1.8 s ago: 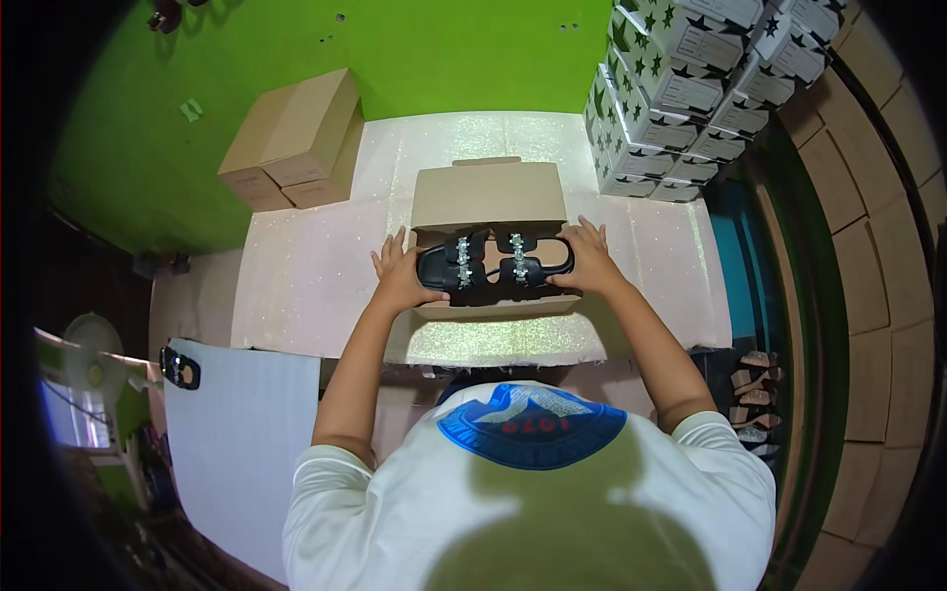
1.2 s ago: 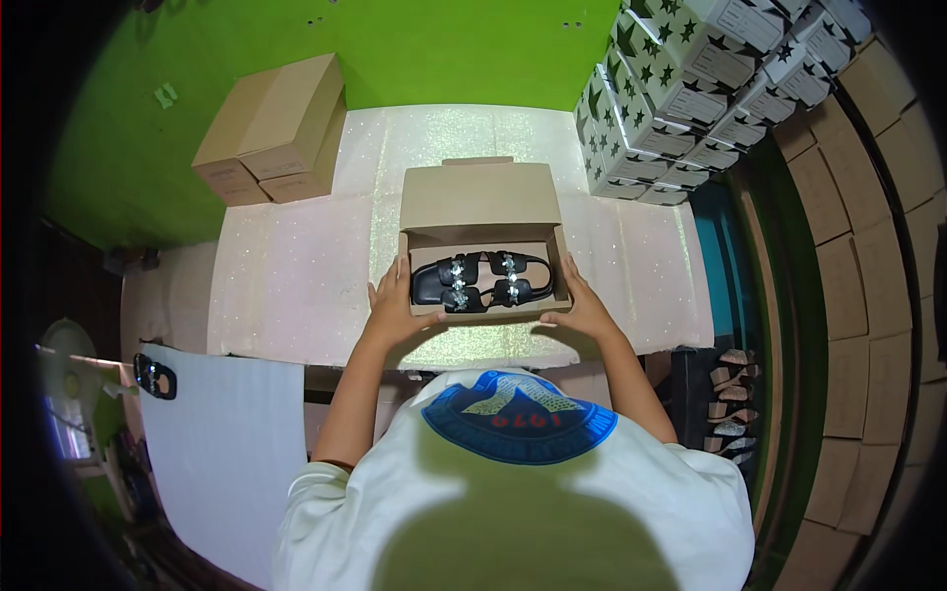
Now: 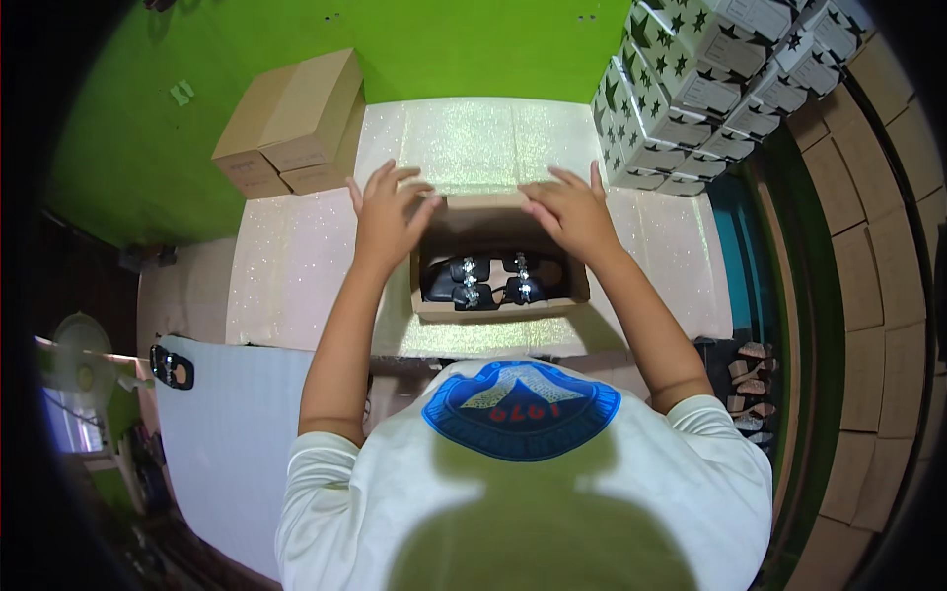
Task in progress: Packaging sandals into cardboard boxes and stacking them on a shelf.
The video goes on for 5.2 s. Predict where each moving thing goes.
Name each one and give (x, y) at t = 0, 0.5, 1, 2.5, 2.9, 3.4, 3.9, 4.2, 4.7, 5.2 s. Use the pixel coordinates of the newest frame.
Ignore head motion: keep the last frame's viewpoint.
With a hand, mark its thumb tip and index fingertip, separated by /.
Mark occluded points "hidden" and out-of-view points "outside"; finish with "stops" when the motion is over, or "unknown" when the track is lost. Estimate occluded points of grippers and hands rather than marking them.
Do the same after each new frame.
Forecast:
brown cardboard shoebox: (496, 259) (496, 269) (495, 266) (730, 292) (784, 284) (788, 245) (787, 203) (775, 169) (760, 149) (763, 154)
left hand: (431, 197)/(424, 189) (474, 320)/(473, 287) (446, 315)/(427, 268) (679, 313)/(684, 265) (750, 294)/(755, 254) (768, 251)/(770, 222) (776, 224)/(781, 202) (770, 192)/(772, 171) (765, 159)/(749, 153) (753, 193)/(755, 163)
right hand: (526, 209)/(524, 191) (518, 310)/(515, 290) (546, 312)/(557, 268) (739, 346)/(755, 331) (791, 324)/(800, 318) (817, 285)/(836, 284) (830, 288)/(832, 274) (829, 255)/(824, 234) (798, 225)/(794, 206) (760, 194)/(762, 187)

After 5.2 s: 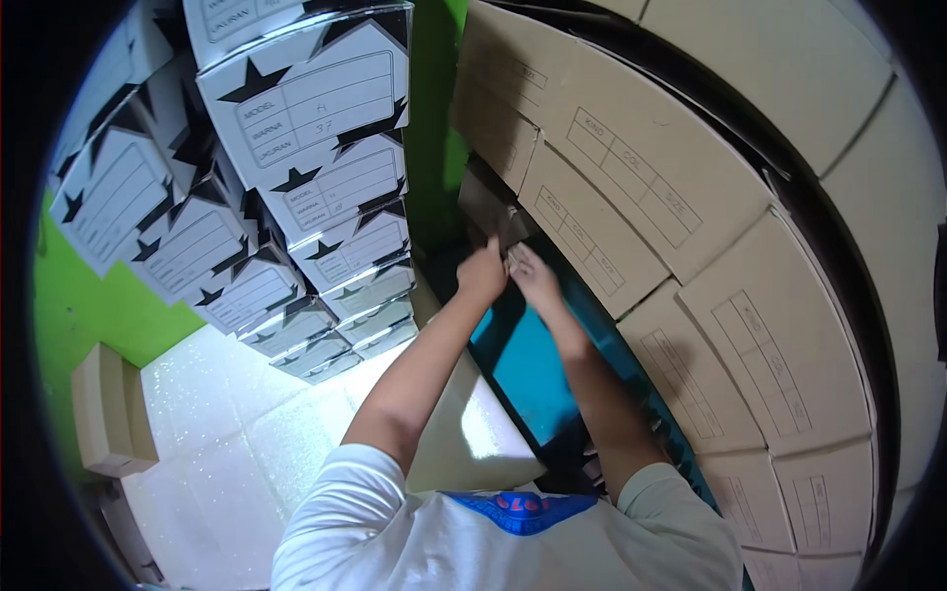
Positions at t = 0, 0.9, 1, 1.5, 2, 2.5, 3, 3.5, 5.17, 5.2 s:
brown cardboard shoebox: (111, 408) (111, 408) (111, 408) (111, 408) (111, 408) (111, 406) (114, 415) (197, 457) (242, 541) (243, 540)
left hand: (502, 265)/(487, 223) (410, 526)/(396, 509) (413, 544)/(402, 529) (309, 559)/(296, 542) (186, 533)/(175, 519) (122, 463)/(103, 459) (120, 472)/(111, 472) (211, 527)/(189, 503) (228, 590)/(207, 573) (228, 590)/(208, 573)
right hand: (506, 268)/(510, 250) (432, 492)/(425, 470) (427, 502)/(419, 480) (317, 522)/(307, 502) (194, 520)/(181, 497) (116, 452)/(122, 420) (127, 457)/(131, 427) (219, 508)/(224, 481) (269, 542)/(274, 519) (269, 538)/(276, 517)

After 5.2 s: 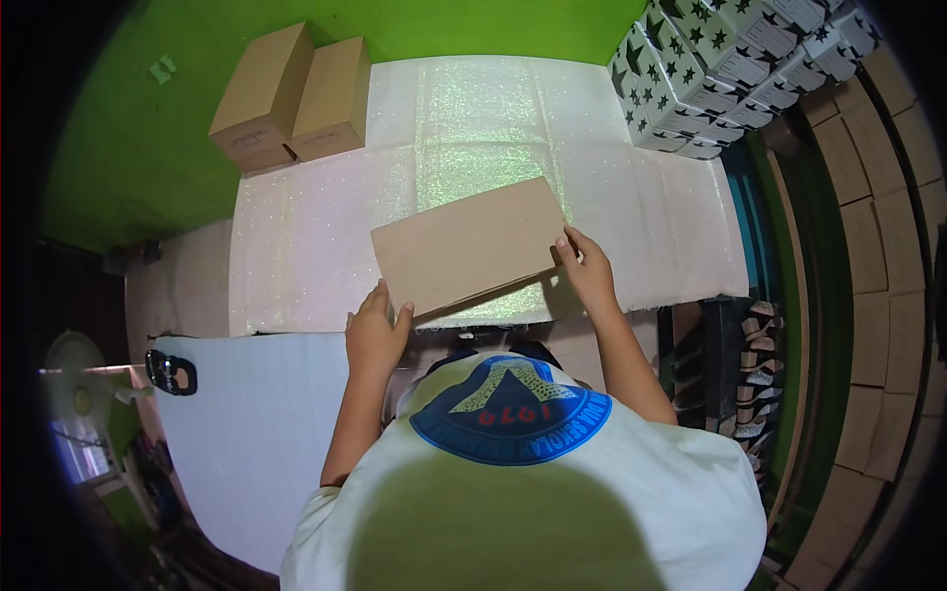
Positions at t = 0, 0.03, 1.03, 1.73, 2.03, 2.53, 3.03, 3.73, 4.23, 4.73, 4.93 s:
left hand: (409, 307)/(375, 280) (411, 307)/(376, 281) (412, 247)/(396, 209) (366, 254)/(359, 234) (370, 252)/(363, 228) (381, 253)/(374, 230) (422, 295)/(406, 262) (430, 314)/(431, 306) (433, 320)/(441, 300) (436, 311)/(432, 300) (419, 312)/(412, 301)
right hand: (556, 245)/(567, 226) (558, 241)/(566, 226) (537, 227)/(545, 195) (558, 230)/(562, 216) (559, 229)/(561, 219) (557, 228)/(561, 215) (559, 263)/(574, 238) (560, 269)/(568, 260) (553, 297)/(560, 291) (543, 301)/(548, 294) (543, 298)/(547, 292)

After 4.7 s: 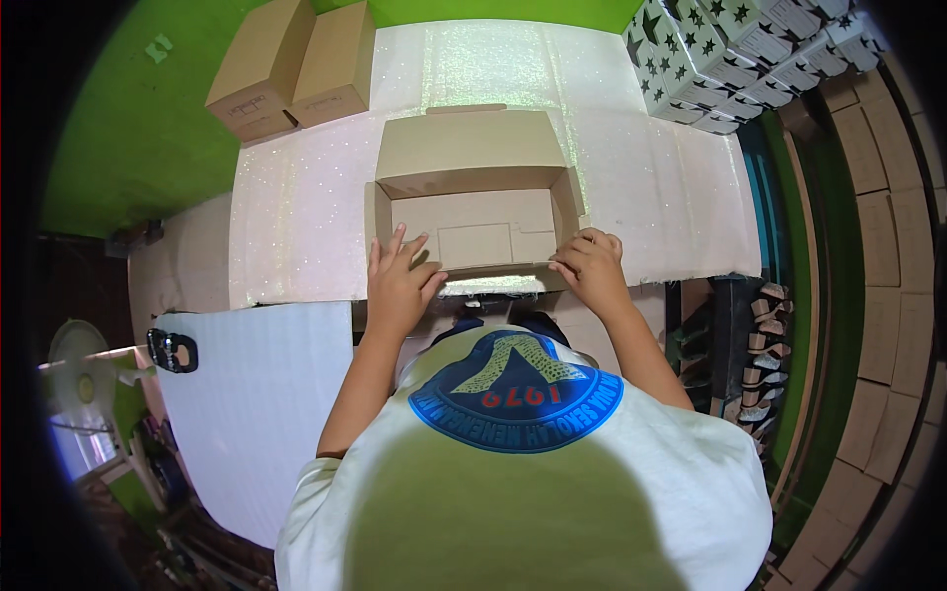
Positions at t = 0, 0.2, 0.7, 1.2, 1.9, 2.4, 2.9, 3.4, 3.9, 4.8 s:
left hand: (442, 277)/(438, 266) (424, 278)/(416, 267) (414, 277)/(409, 254) (409, 277)/(406, 258) (409, 272)/(399, 239) (408, 274)/(392, 229) (462, 342)/(450, 303) (491, 445)/(487, 420) (430, 501)/(427, 482) (406, 561)/(404, 550)
right hand: (554, 268)/(560, 262) (554, 265)/(558, 259) (527, 266)/(531, 255) (550, 267)/(561, 225) (564, 222)/(567, 192) (563, 222)/(576, 197) (567, 305)/(582, 270) (556, 426)/(557, 401) (491, 501)/(488, 485) (447, 561)/(443, 551)

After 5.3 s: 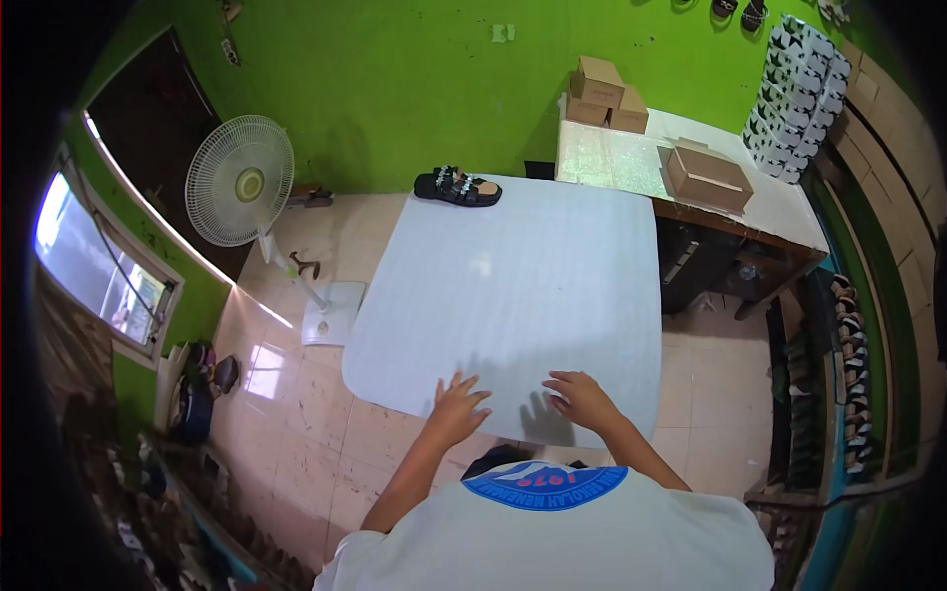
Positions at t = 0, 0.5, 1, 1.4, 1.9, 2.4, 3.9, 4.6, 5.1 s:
black jeweled sandal pair: (457, 188) (457, 188) (457, 188) (455, 192) (458, 198) (549, 257) (767, 217) (718, 160) (719, 158)
left hand: (491, 414)/(490, 397) (467, 362)/(469, 348) (420, 238)/(421, 224) (425, 215)/(425, 177) (427, 226)/(427, 192) (499, 283)/(505, 230) (720, 239)/(715, 193) (683, 185)/(667, 158) (679, 192)/(655, 156)
right hand: (554, 399)/(549, 384) (522, 365)/(517, 354) (494, 247)/(494, 229) (492, 226)/(498, 185) (494, 231)/(498, 189) (585, 312)/(602, 260) (772, 263)/(782, 220) (731, 193)/(725, 161) (740, 209)/(743, 181)

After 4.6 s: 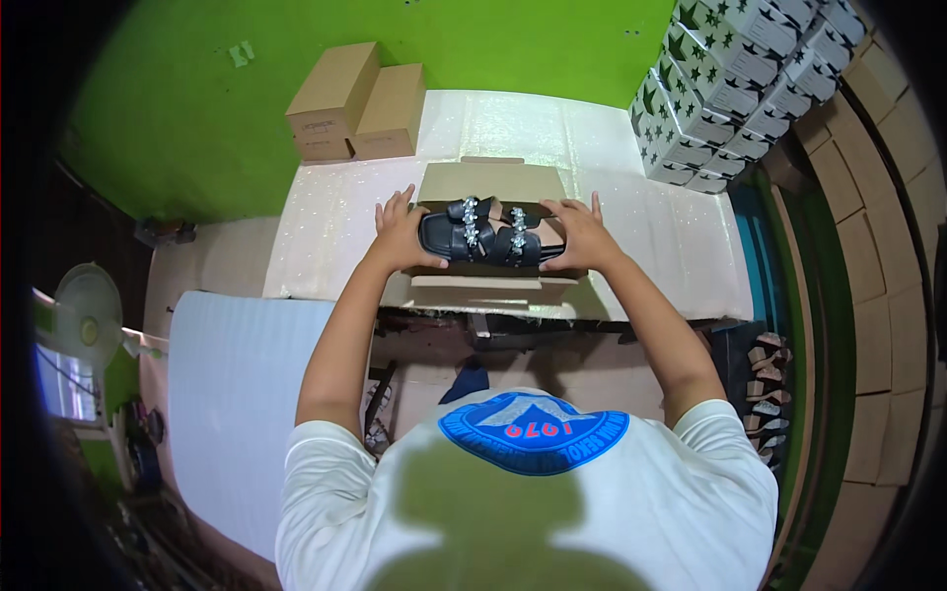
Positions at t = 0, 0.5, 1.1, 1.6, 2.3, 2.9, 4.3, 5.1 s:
left hand: (442, 270)/(426, 215) (433, 284)/(401, 217) (445, 297)/(415, 232) (440, 277)/(421, 233) (434, 161)/(411, 163) (471, 231)/(467, 217) (442, 294)/(417, 245) (430, 297)/(438, 250)
right hand: (547, 269)/(546, 202) (563, 296)/(589, 230) (555, 276)/(569, 237) unknown

